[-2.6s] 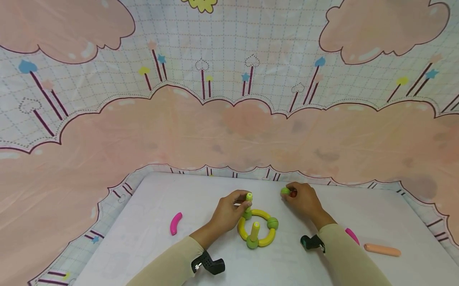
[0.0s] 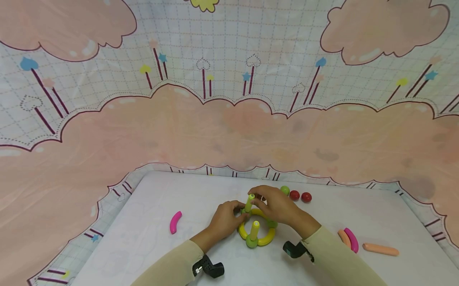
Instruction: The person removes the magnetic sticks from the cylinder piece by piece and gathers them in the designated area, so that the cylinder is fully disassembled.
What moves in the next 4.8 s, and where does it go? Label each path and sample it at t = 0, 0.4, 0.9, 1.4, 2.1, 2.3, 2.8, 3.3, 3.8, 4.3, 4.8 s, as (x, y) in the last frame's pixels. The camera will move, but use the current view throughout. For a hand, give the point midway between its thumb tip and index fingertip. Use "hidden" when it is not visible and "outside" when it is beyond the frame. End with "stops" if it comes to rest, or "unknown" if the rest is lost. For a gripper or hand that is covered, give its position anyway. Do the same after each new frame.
lime green straight stick: (250, 203) (251, 202) (257, 199) (265, 201) (273, 202) (277, 203) (288, 204) (303, 204) (318, 207) (330, 210) (343, 214)
right hand: (245, 200) (248, 196) (256, 194) (269, 201) (278, 202) (282, 203) (294, 203) (308, 204) (323, 207) (335, 211) (348, 215)

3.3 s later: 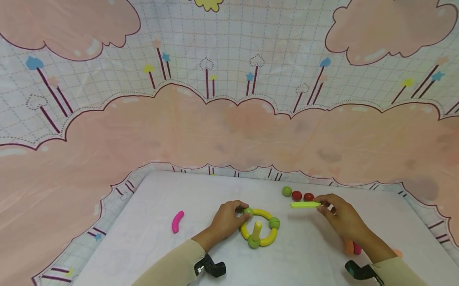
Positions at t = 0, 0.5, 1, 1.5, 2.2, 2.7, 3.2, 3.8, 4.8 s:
lime green straight stick: (306, 205) (321, 209) (333, 212) (345, 215) (357, 224) (367, 228) (375, 233) (380, 240) (377, 243)
right hand: (311, 204) (326, 208) (338, 212) (351, 216) (361, 226) (373, 226) (383, 234) (390, 242) (382, 237)

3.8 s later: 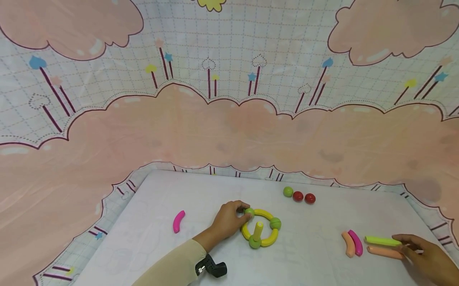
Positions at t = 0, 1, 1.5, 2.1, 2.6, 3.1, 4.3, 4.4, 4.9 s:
left hand: (246, 212) (246, 212) (246, 211) (244, 211) (241, 219) (246, 231) (251, 241) stops
right hand: (392, 243) (384, 238) (355, 223) (326, 222) (310, 224) (288, 223) (254, 228) (255, 227) (259, 223)

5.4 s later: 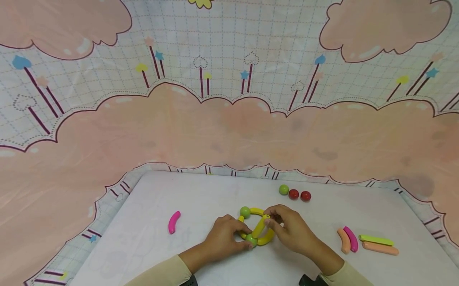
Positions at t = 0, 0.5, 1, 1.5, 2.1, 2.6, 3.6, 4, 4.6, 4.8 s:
yellow straight stick: (260, 226) (269, 214) (281, 215) (293, 214) (304, 215) (317, 214) (339, 216) (346, 218) (356, 223) (359, 223)
right hand: (259, 218) (272, 207) (286, 208) (299, 213) (311, 217) (325, 217) (346, 218) (354, 219) (362, 222) (365, 224)

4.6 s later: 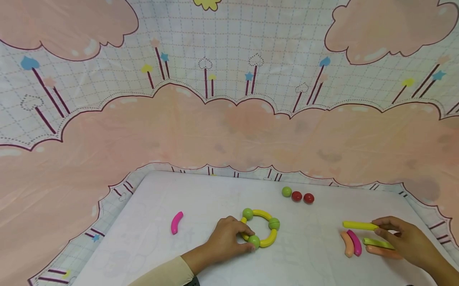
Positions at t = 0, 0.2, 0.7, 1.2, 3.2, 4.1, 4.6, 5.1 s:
yellow straight stick: (360, 226) (363, 226) (371, 230) (376, 234) (378, 238) stops
right hand: (366, 225) (369, 227) (378, 231) (384, 237) (377, 233) (315, 216) (293, 219) (275, 223)

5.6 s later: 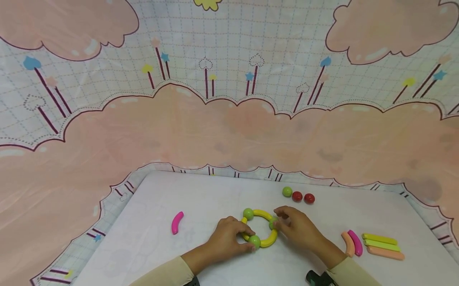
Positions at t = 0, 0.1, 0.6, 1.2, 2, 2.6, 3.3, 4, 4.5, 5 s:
left hand: (251, 242) (251, 242) (251, 243) (242, 235) (244, 236) (243, 238) (243, 238) (243, 238) (242, 237) (240, 235)
right hand: (269, 218) (267, 217) (253, 213) (247, 213) (243, 214) (245, 213) (246, 242) (250, 244) (268, 229) (271, 233)

